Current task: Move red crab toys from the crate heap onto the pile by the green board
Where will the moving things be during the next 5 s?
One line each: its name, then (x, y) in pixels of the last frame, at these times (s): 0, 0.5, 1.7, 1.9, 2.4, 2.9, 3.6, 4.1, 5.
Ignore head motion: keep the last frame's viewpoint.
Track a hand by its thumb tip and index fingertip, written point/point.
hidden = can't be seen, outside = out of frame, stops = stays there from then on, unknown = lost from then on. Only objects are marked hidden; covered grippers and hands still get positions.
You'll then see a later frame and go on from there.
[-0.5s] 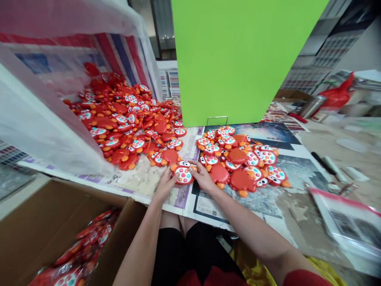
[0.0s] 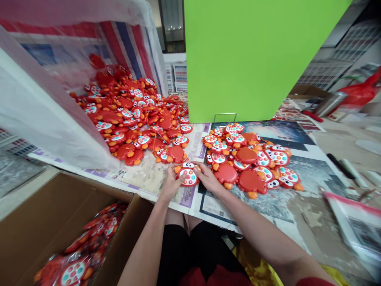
red crab toy: (188, 176) (192, 165) (219, 157) (219, 157) (219, 157) (219, 157) (219, 157) (219, 157) hidden
red crab toy: (176, 153) (176, 153) (195, 153) (191, 157) (189, 166) (217, 151) hidden hidden (192, 158)
red crab toy: (163, 155) (163, 155) (163, 155) (163, 155) (163, 155) (174, 161) (190, 164) (191, 165) (232, 163)
left hand: (186, 174)/(178, 165) (175, 169)/(174, 164) (189, 158)/(191, 153) (181, 161)/(182, 158) (188, 171)/(182, 156) (182, 166)/(178, 155) (192, 171)/(180, 153) (191, 171)/(182, 155) (178, 155)/(177, 150)
right hand: (194, 169)/(190, 163) (201, 165)/(198, 155) (193, 166)/(201, 152) (196, 163)/(202, 151) (193, 165)/(194, 160) (208, 158)/(200, 154) (196, 168)/(198, 152) (197, 163)/(196, 156) (189, 174)/(185, 164)

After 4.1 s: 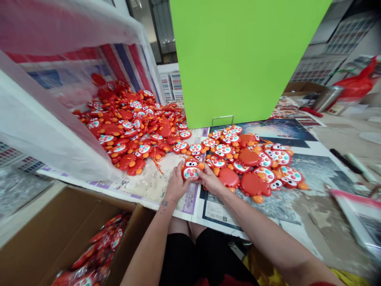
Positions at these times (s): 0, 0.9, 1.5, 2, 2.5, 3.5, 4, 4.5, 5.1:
red crab toy: (191, 171) (232, 167) stops
red crab toy: (185, 134) (185, 134) (186, 132) (182, 146) (192, 170) (190, 175) (210, 158) stops
red crab toy: (180, 147) (180, 147) (180, 147) (180, 147) (180, 147) (180, 147) (177, 170) (194, 174) (190, 173)
left hand: (191, 177)/(182, 161) (178, 162)/(176, 157) (190, 135)/(186, 129) (183, 151)/(183, 143) (192, 180)/(192, 168) (177, 172)/(173, 163) (184, 175)/(178, 170) (198, 184)/(188, 166) (193, 181)/(180, 164)
right hand: (197, 169)/(196, 162) (189, 181)/(185, 171) (183, 189)/(176, 187) (184, 185)/(179, 176) (196, 168)/(193, 161) (192, 173)/(193, 164) (196, 170)/(193, 163) (197, 168)/(196, 165) (197, 168)/(193, 164)

